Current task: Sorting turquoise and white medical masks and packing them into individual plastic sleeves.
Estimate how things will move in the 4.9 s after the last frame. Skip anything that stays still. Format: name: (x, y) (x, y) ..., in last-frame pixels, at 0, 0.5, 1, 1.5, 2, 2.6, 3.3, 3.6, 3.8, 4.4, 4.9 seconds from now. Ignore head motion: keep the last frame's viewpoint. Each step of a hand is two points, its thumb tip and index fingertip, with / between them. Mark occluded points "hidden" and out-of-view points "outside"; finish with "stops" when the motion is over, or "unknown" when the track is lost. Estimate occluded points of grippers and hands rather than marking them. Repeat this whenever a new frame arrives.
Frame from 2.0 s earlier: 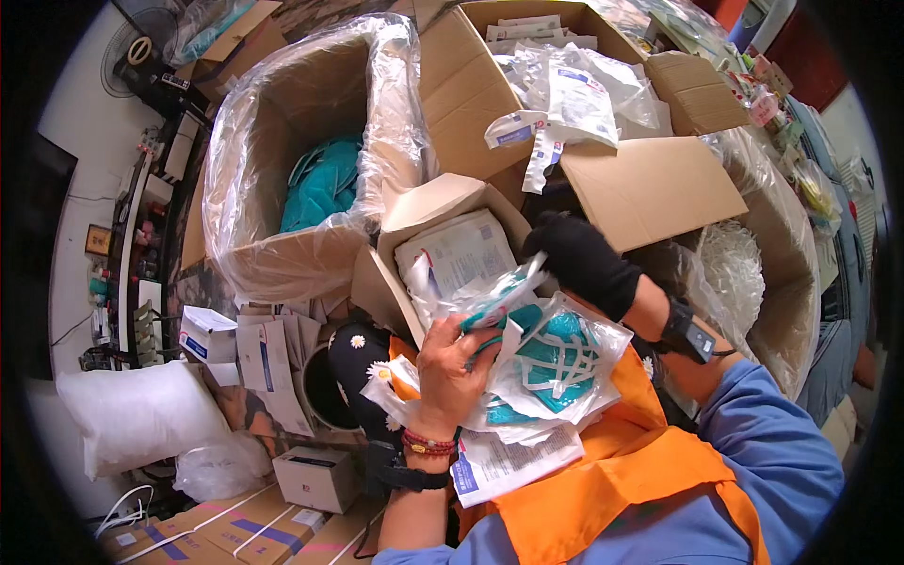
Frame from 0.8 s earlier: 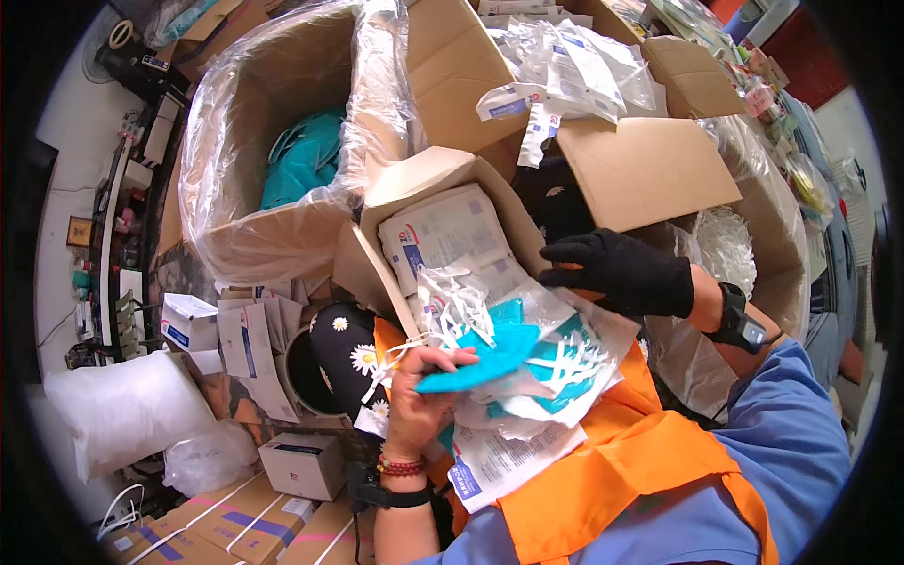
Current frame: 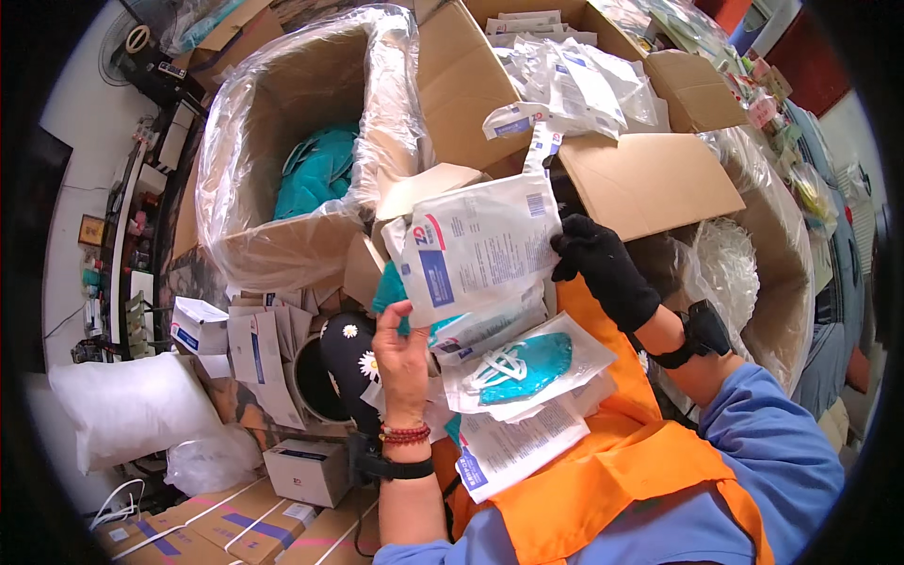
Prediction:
stack of turquoise masks: (391, 294) (422, 261) (431, 268) (412, 274) (422, 275) (420, 287) (423, 273) (394, 269) (393, 263) (506, 159) (516, 155)
white printed plastic sleeve: (477, 246) (476, 287) (475, 290) (476, 283) (467, 290) (597, 72) stops
left hand: (425, 315)/(424, 301) (415, 303)/(421, 290) (435, 314)/(434, 289) (430, 319)/(430, 310) (448, 333)/(427, 309) (404, 322)/(397, 295) (427, 314)/(398, 284) (366, 308)/(370, 297) (381, 296)/(354, 286) (411, 280)/(409, 266) (469, 325)/(435, 278)
right hand: (555, 246)/(553, 243) (536, 270)/(532, 257) (517, 262)/(511, 249) (512, 265)/(512, 244) (512, 265)/(512, 256) (642, 96)/(658, 64) (473, 297)/(460, 276) (509, 279)/(499, 271) (528, 293)/(509, 290) (542, 168)/(540, 126) (561, 161)/(564, 135)

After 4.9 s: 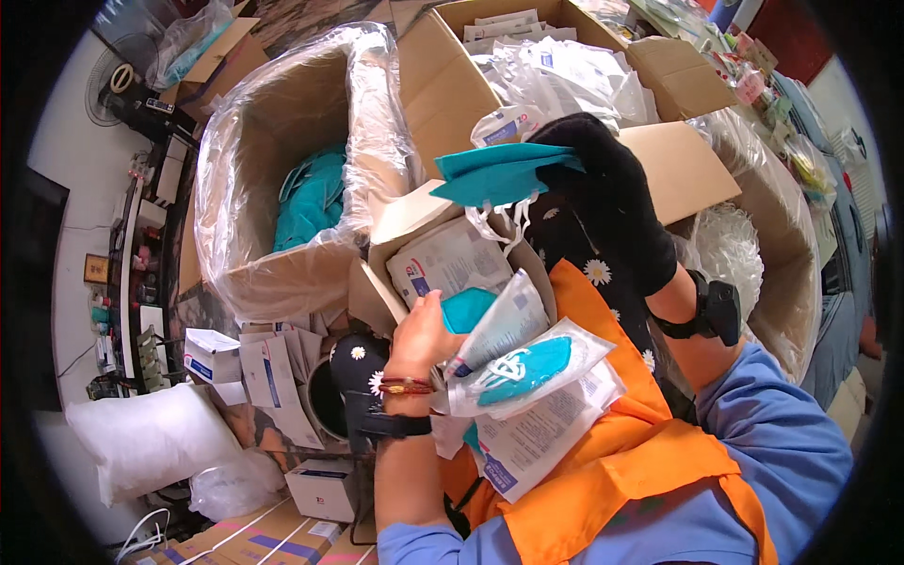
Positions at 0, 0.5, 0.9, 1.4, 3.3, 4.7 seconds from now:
stack of turquoise masks: (497, 174) (464, 203) (463, 302) (483, 339) (592, 141) (609, 359)
left hand: (473, 339)/(435, 295) (465, 320)/(457, 319) (443, 295)/(427, 286) (445, 284)/(444, 274) (438, 344)/(457, 356) (523, 450)/(500, 456)
right hand: (542, 174)/(543, 147) (502, 198)/(503, 177) (477, 270)/(460, 251) (470, 329)/(460, 291) (606, 138)/(581, 121) (586, 366)/(566, 350)

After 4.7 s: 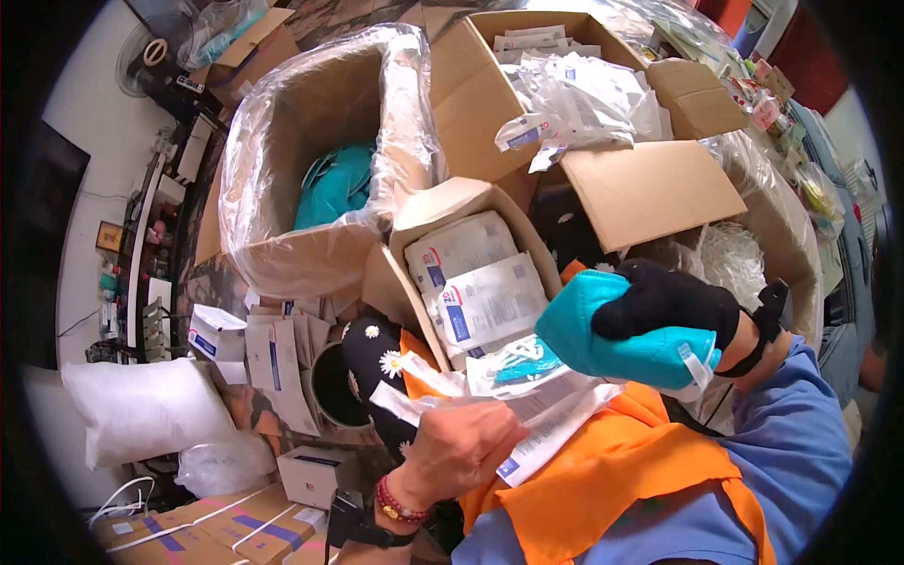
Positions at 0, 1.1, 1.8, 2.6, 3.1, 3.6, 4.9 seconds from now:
stack of turquoise masks: (614, 336) (540, 195) (563, 104) (544, 101) (639, 197) (534, 246) (516, 209)
left hand: (525, 429)/(502, 433) (326, 382)/(309, 378) (473, 327)/(499, 340) (515, 319)/(523, 307) (475, 317)/(488, 321) (502, 360)/(512, 353) (312, 363)/(317, 364)
right hand: (593, 339)/(575, 328) (508, 197)/(520, 174) (563, 83)/(550, 81) (572, 75)/(551, 73) (631, 184)/(587, 181) (555, 258)/(522, 260) (524, 174)/(509, 184)

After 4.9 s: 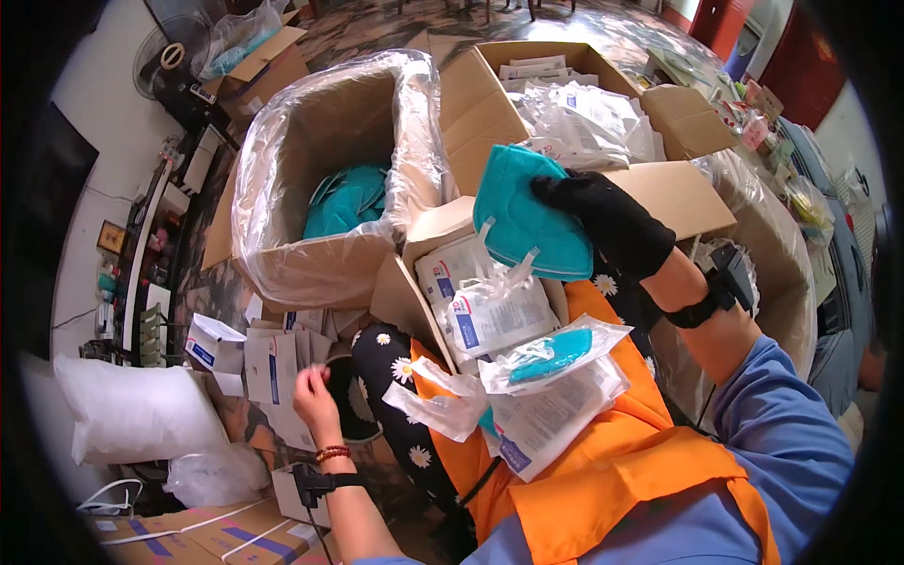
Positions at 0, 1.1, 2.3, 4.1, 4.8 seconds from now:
stack of turquoise masks: (528, 215) (519, 364) (420, 340) (519, 346) (541, 367)
white printed plastic sleeve: (554, 355) hidden (573, 314) (606, 255) (606, 255)
turquoise mask with white straps: (551, 355) hidden (574, 316) (607, 257) (607, 257)
left hand: (319, 369)/(323, 371) (510, 339)/(511, 322) (381, 291)/(396, 315) (455, 273)/(478, 289) (541, 289)/(520, 303)
right hand: (537, 182)/(521, 194) (541, 322)/(524, 305) (594, 359)/(585, 356) (536, 338)/(540, 323) (550, 317)/(553, 308)

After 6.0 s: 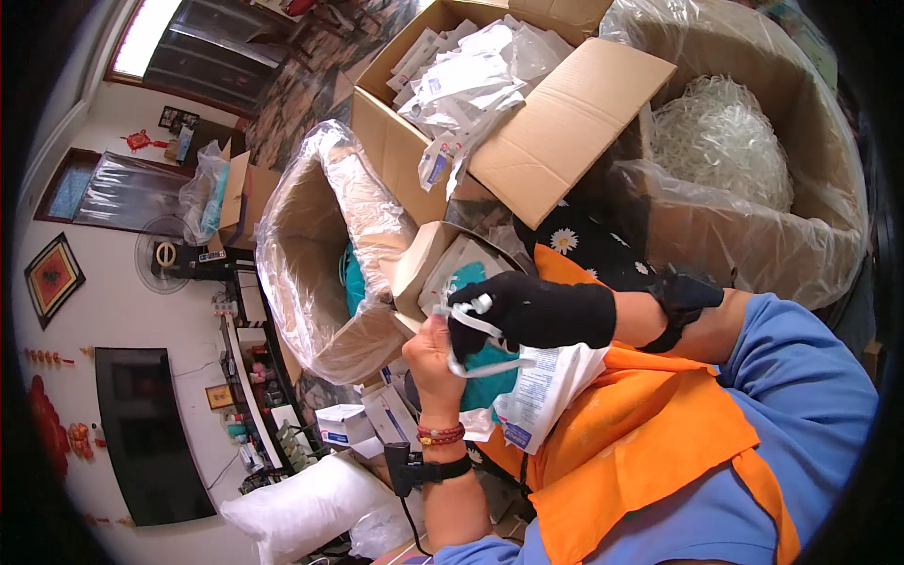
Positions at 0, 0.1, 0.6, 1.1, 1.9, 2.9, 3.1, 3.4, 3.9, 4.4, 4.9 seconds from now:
stack of turquoise masks: (489, 376) (476, 368) (466, 389) (467, 394) (461, 372) (456, 384) (469, 383) (398, 363) (323, 305) hidden hidden
bunch of white ear straps: (473, 328) (470, 333) (444, 350) (441, 350) (447, 302) (456, 349) (464, 350) (534, 404) (724, 57) hidden hidden
left hand: (439, 317)/(450, 320) (417, 326)/(429, 327) (411, 332)/(416, 333) (410, 333)/(414, 332) (400, 335)/(423, 347) (414, 326)/(437, 319) (421, 310)/(450, 323) (354, 352)/(378, 351) (321, 315)/(324, 313) (429, 307)/(421, 308) (457, 312)/(431, 309)
right hand: (474, 334)/(462, 333) (480, 346)/(470, 336) (458, 369)/(451, 337) (444, 362)/(450, 328) (446, 308)/(424, 284) (447, 370)/(437, 355) (447, 368)/(438, 361) (533, 369)/(505, 353) (742, 71)/(737, 53) (758, 148)/(754, 128) (630, 135)/(612, 112)

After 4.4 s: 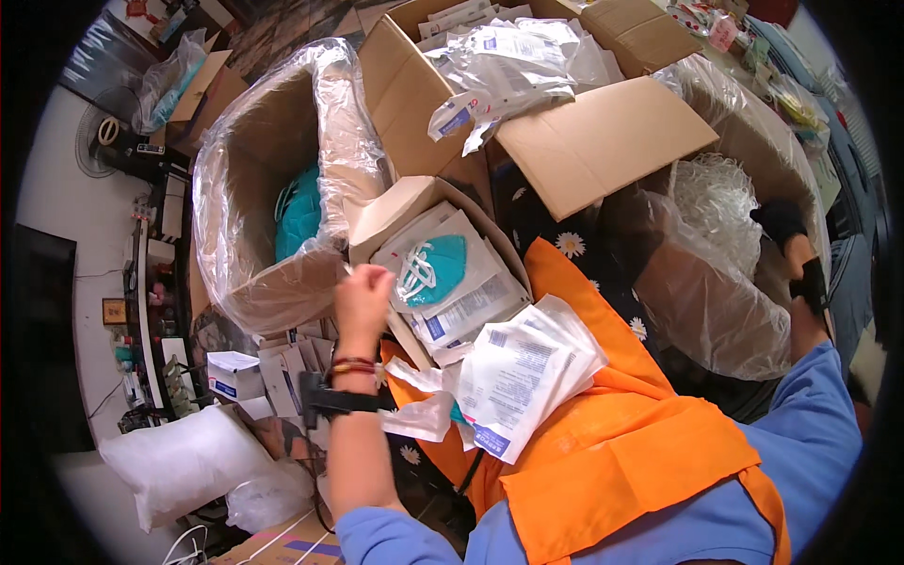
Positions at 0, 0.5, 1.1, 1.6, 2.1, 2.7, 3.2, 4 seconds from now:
white printed plastic sleeve: (435, 268) (435, 262) (437, 241) (428, 237) (438, 247) (443, 281) (450, 290) (482, 236)
turquoise mask with white straps: (432, 270) (429, 262) (436, 242) (427, 236) (424, 247) (437, 281) (447, 292) (421, 264)
left hand: (385, 270)/(373, 269) (418, 285)/(388, 273) (396, 293)/(384, 295) (410, 275)/(404, 272) (398, 287)/(395, 286) (394, 295)/(382, 289) (404, 300)/(399, 291) (375, 294)/(378, 282)
right hand: (749, 233)/(750, 216) (669, 174)/(662, 147) (485, 202)/(484, 201) (474, 202)/(467, 198) (615, 135)/(596, 137) (836, 138)/(830, 125) (762, 154)/(768, 145) (530, 194)/(528, 201)

